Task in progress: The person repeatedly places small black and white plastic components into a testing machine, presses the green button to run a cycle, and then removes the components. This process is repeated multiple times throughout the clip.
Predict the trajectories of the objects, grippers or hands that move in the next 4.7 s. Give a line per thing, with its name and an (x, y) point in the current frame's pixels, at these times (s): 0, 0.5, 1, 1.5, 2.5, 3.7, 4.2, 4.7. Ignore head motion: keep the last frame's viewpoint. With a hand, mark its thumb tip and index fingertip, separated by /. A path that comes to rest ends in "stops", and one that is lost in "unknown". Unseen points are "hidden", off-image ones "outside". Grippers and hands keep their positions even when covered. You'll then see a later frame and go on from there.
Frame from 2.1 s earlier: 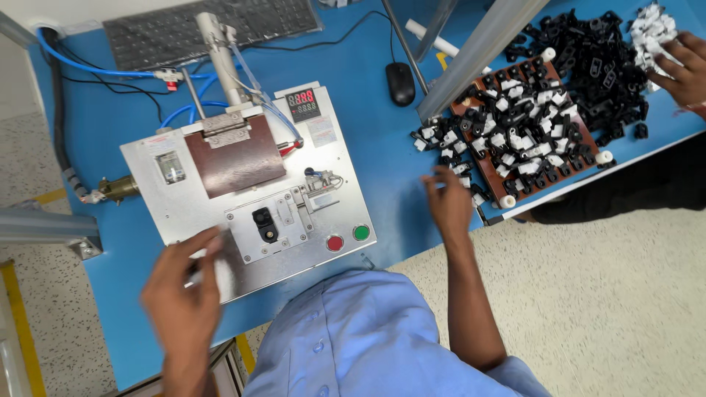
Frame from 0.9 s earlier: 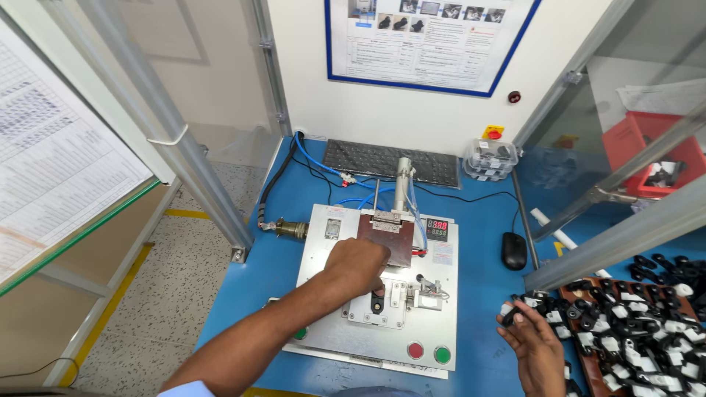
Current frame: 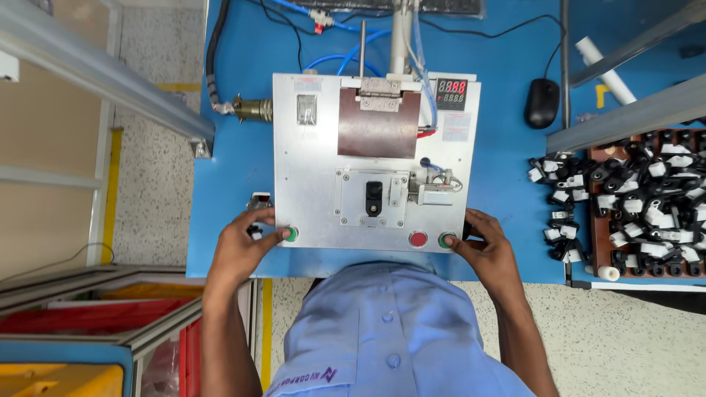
black and white plastic component: (255, 230) (284, 220) (322, 207) (305, 217) (257, 247) hidden hidden hidden
black and white plastic component: (374, 197) (374, 197) (374, 197) (355, 198) (293, 224) outside hidden hidden
black and white plastic component: (468, 229) (468, 225) (496, 195) (381, 195) (359, 200) (354, 195) stops
left hand: (287, 233)/(276, 211) (288, 234)/(271, 216) (355, 206)/(342, 193) (354, 196)/(344, 173) (312, 241)/(270, 231) outside (294, 215)/(282, 186) (289, 212)/(278, 184)
right hand: (446, 238)/(459, 210) (452, 236)/(465, 209) (502, 204)/(507, 177) (390, 193)/(386, 170) (366, 199)/(383, 193) (464, 213)/(469, 203) (451, 224)/(446, 225) (442, 219)/(440, 219)

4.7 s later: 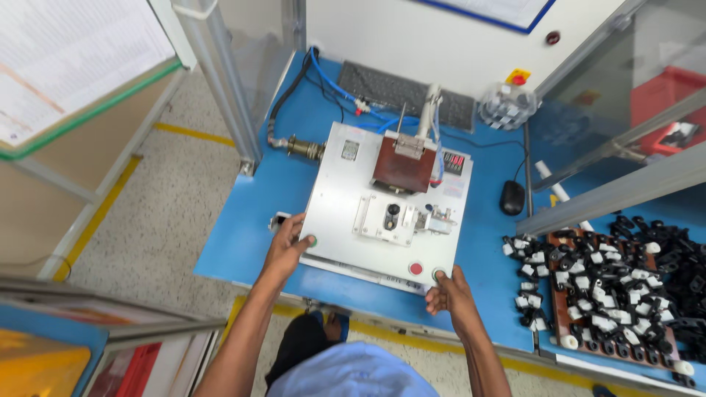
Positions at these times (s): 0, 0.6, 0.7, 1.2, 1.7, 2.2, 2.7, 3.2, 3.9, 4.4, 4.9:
left hand: (313, 240)/(308, 217) (384, 215)/(385, 213) (384, 211)/(386, 209) (384, 201)/(387, 182) (375, 205)/(379, 200) (301, 241)/(289, 219) (300, 248)/(293, 227) (283, 238)/(272, 221) (300, 241)/(293, 222) (382, 226)/(377, 202) (397, 221)/(389, 201)
right hand: (438, 274)/(435, 276) (426, 275)/(436, 278) (428, 276)/(436, 280) outside (443, 274)/(465, 261) (430, 271)/(423, 266) (429, 276)/(422, 274) (424, 274)/(418, 263) (429, 273)/(422, 267) (417, 268)/(425, 270) (407, 266)/(432, 274)

